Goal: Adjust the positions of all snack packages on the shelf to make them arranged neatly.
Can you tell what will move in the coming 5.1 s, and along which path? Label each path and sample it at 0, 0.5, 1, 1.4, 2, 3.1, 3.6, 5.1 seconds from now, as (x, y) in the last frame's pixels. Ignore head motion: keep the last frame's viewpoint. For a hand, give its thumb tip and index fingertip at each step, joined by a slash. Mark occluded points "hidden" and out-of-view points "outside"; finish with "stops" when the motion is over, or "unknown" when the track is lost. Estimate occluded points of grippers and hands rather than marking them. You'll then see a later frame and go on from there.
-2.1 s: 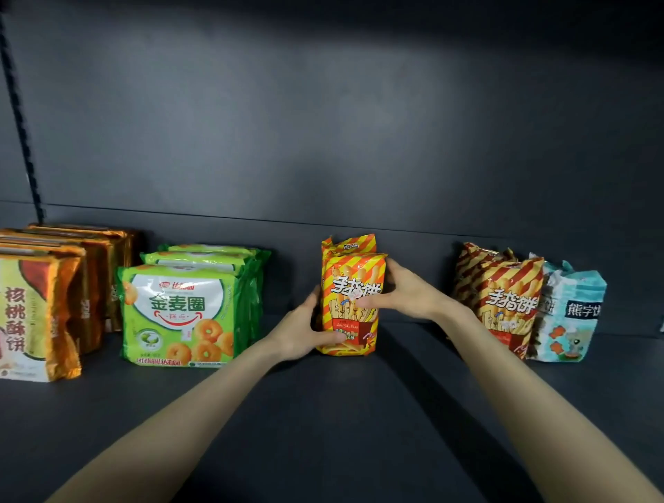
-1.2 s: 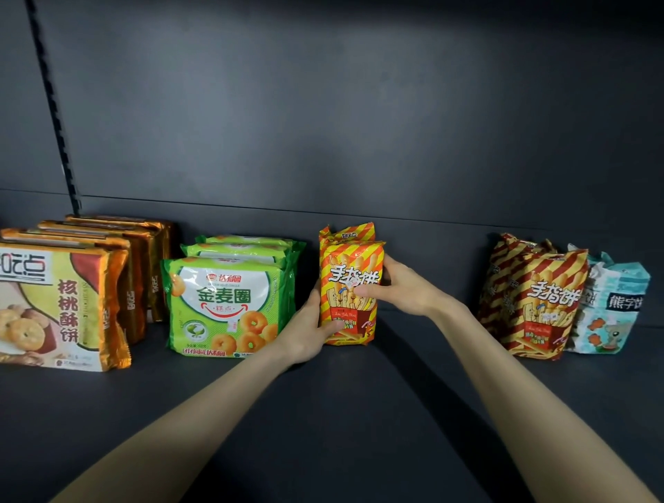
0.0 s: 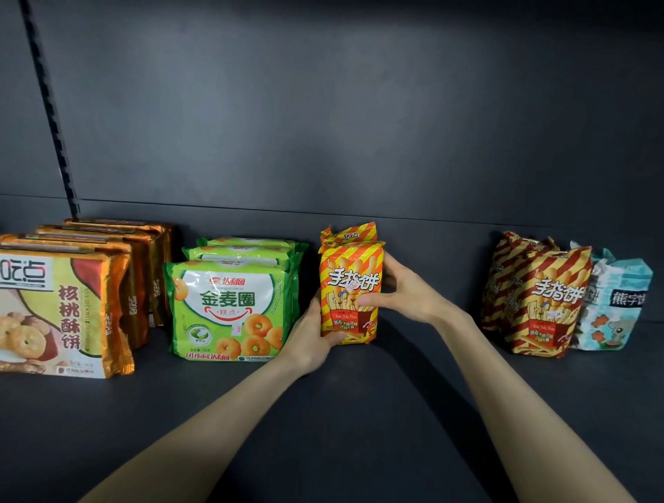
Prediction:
brown striped finger biscuit bags: (546, 299) (546, 299) (546, 299) (546, 299) (546, 299) (546, 299) (552, 301) (461, 295)
left hand: (348, 327)/(328, 286) (347, 329)/(330, 289) (345, 328)/(327, 289) (344, 328)/(327, 293) (343, 341)/(330, 316) (557, 302)/(513, 249) (565, 316)/(508, 260) (460, 309)/(440, 261)
right hand: (356, 298)/(361, 251) (358, 295)/(365, 251) (356, 295)/(363, 249) (356, 297)/(364, 250) (373, 301)/(384, 262) (610, 279)/(601, 242) (581, 286)/(570, 233) (478, 278)/(472, 241)

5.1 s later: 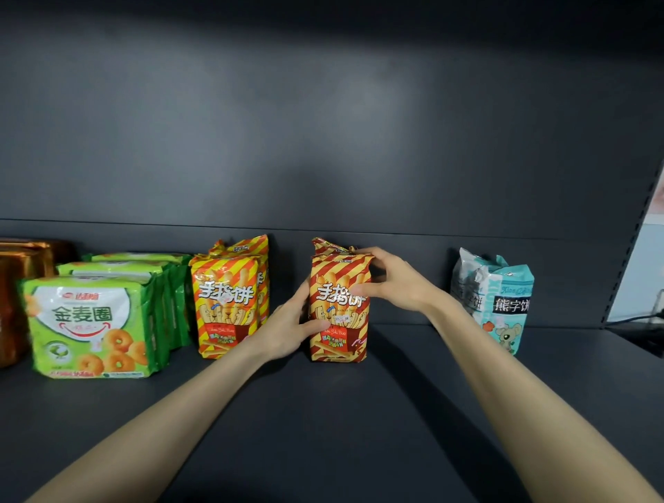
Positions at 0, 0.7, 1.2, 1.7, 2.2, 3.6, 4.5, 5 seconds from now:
brown striped finger biscuit bags: (339, 305) (324, 303) (319, 302) (317, 302) (315, 302) (311, 302) stops
left hand: (332, 319)/(321, 272) (318, 342)/(304, 292) (311, 340)/(295, 290) (311, 340)/(300, 306) (309, 341)/(295, 305) (306, 340)/(296, 307) (282, 341)/(278, 320) (205, 352)/(183, 317)
right hand: (348, 288)/(353, 251) (327, 292)/(337, 264) (323, 292)/(334, 265) (322, 291)/(332, 268) (321, 291)/(330, 268) (318, 291)/(331, 270) (331, 308)/(345, 282) (268, 298)/(278, 277)

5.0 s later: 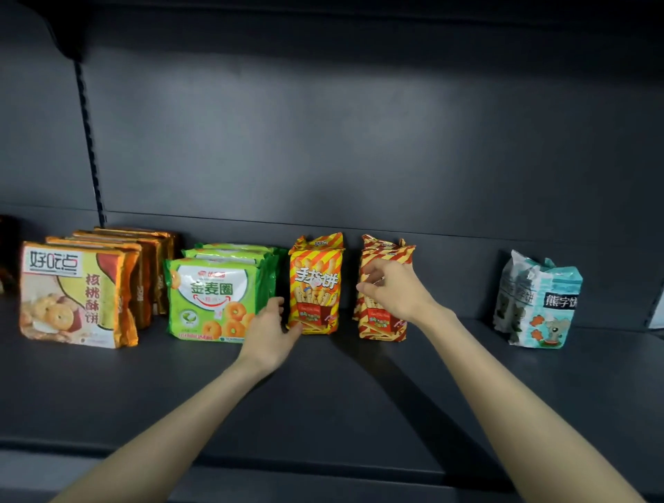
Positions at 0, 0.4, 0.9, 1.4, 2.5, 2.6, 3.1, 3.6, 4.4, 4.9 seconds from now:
teal bear biscuit bags: (547, 303) (547, 303) (547, 303) (547, 303) (547, 303) (547, 303) (547, 303) (546, 304) (512, 302) (463, 298)
left hand: (303, 321)/(282, 294) (301, 310)/(277, 279) (302, 306)/(298, 285) (297, 305)/(293, 282) (328, 309)/(327, 290) (353, 306)/(352, 284) (488, 310)/(476, 280) (537, 324)/(502, 281) (505, 323)/(493, 286) (456, 316)/(443, 282)
right hand: (357, 280)/(361, 265) (322, 275)/(338, 257) (330, 270)/(337, 261) (327, 272)/(333, 264) (370, 284)/(380, 267) (399, 281)/(409, 262) (537, 284)/(537, 265) (564, 300)/(558, 261) (523, 297)/(516, 267) (470, 293)/(466, 262)

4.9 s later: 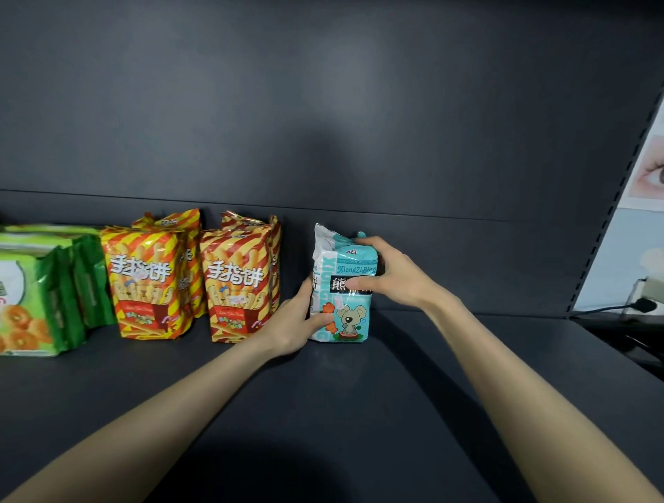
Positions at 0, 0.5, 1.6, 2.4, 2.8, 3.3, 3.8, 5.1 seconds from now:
teal bear biscuit bags: (343, 288) (329, 287) (324, 287) stops
left hand: (333, 312)/(326, 269) (318, 323)/(307, 276) (307, 328)/(295, 280) (305, 327)/(291, 281) (305, 333)/(284, 288) (247, 317)/(236, 284) (222, 324)/(192, 271) (231, 313)/(220, 265)
right hand: (348, 284)/(353, 243) (332, 287)/(344, 232) (332, 300)/(334, 247) (332, 298)/(335, 243) (330, 300)/(341, 232) (307, 279)/(315, 230) (237, 267)/(252, 205) (230, 260)/(251, 223)

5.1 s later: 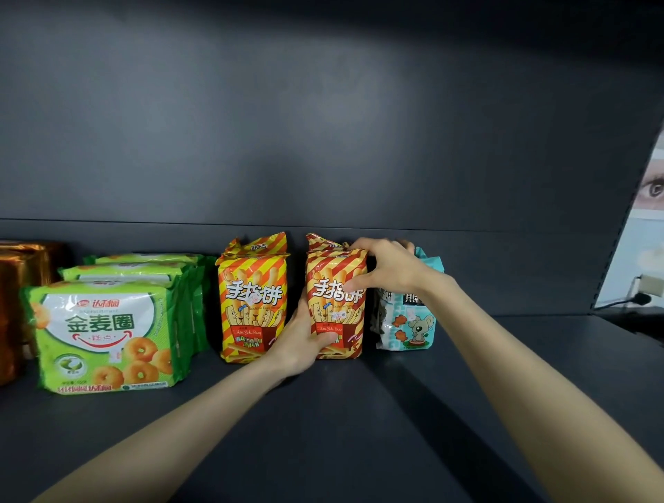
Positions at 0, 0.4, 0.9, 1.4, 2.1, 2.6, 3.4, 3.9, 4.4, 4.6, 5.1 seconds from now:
green ring biscuit packs: (107, 335) (107, 335) (107, 335) (107, 335) (107, 335) (126, 331) (147, 331) (151, 327) (155, 329) stops
left hand: (337, 330)/(312, 285) (337, 330)/(311, 285) (338, 331)/(310, 286) (334, 327)/(308, 292) (190, 294)/(178, 253) (44, 355)/(55, 269) (64, 353)/(116, 259) (72, 348)/(121, 252) (88, 343)/(146, 260) (91, 343)/(147, 262) (96, 339)/(147, 258)
right hand: (340, 280)/(346, 244) (341, 278)/(346, 243) (341, 279)/(348, 243) (342, 282)/(351, 233) (269, 277)/(271, 229) (126, 339)/(157, 261) (119, 391)/(162, 296) (124, 379)/(171, 291) (128, 385)/(167, 300) (129, 382)/(169, 300) (120, 383)/(175, 296)

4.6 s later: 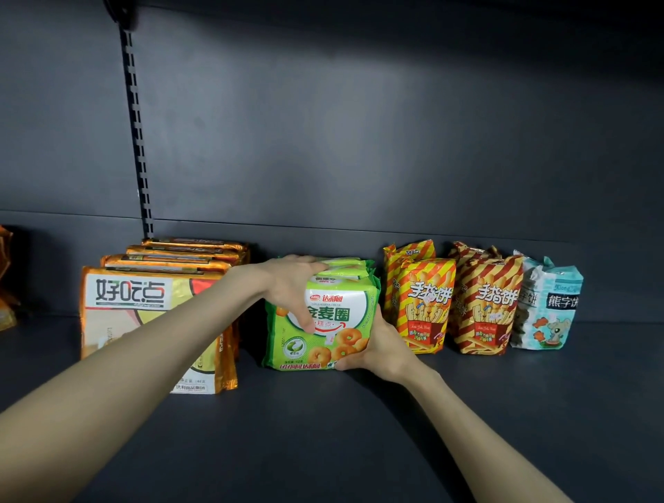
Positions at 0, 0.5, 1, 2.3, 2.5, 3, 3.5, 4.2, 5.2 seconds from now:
green ring biscuit packs: (323, 323) (321, 319) (320, 320) (345, 312) stops
orange rice cracker bags: (5, 280) (5, 280) (5, 280) (5, 280) (5, 280) (13, 299) (51, 307) (97, 307) (105, 307)
left hand: (314, 330)/(330, 263) (315, 327)/(330, 259) (318, 324)/(327, 260) outside outside outside outside outside outside
right hand: (338, 365)/(351, 296) (332, 365)/(354, 293) (347, 356)/(360, 314) outside/(44, 275) outside outside outside outside outside

